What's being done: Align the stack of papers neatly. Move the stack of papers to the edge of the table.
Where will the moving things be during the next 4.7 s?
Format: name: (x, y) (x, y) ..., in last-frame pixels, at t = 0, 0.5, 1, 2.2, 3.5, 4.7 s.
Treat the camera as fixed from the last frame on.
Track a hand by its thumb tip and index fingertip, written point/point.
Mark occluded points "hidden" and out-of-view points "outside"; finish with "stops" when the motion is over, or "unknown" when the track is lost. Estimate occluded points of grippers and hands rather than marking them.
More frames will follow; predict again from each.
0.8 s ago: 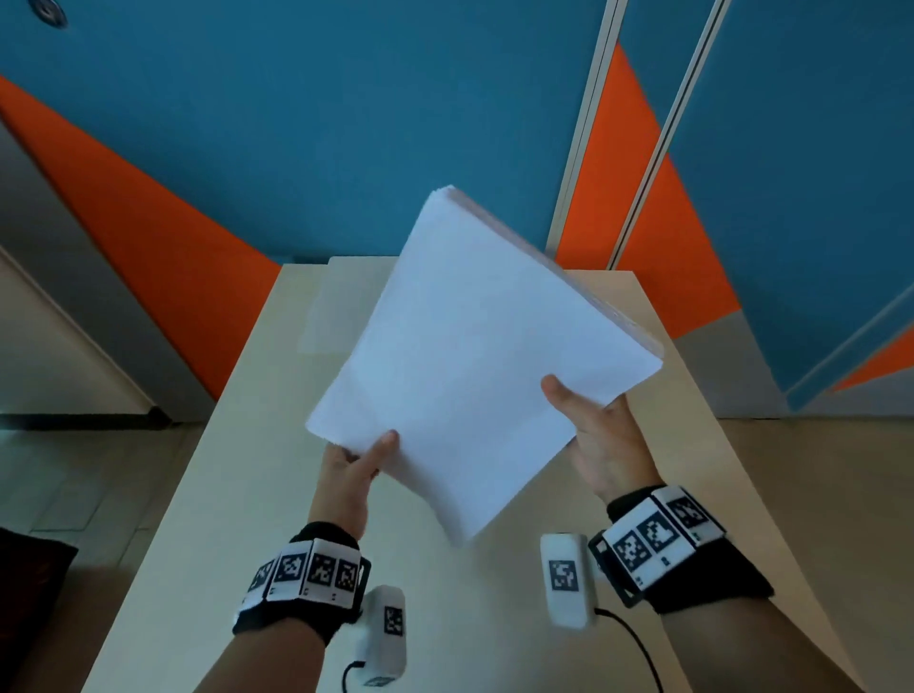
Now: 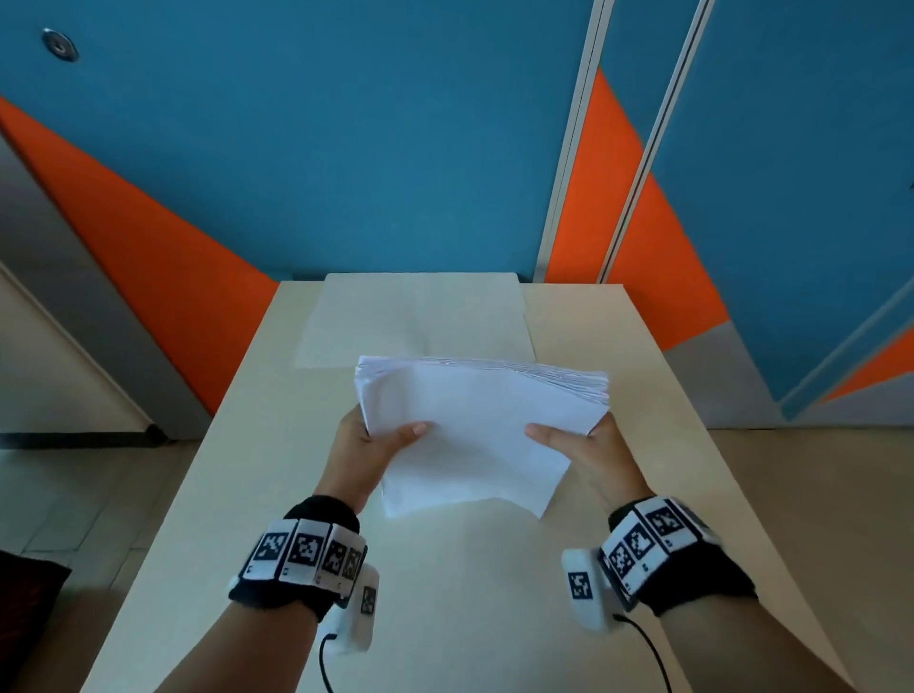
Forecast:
stack of white papers: (478, 433) (480, 432) (481, 425) (487, 351) (519, 426) (510, 448)
open translucent plastic folder: (416, 319) (416, 319) (416, 319) (416, 319) (418, 385) (407, 456)
left hand: (434, 427)/(416, 397) (406, 379)/(408, 336) (440, 424)/(431, 402) (347, 348)/(313, 352) (297, 437)/(285, 435) (270, 528)/(259, 527)
right hand: (520, 428)/(530, 394) (565, 347)/(573, 330) (524, 431)/(527, 408) (525, 366)/(519, 376) (555, 449)/(558, 454) (554, 469)/(550, 464)

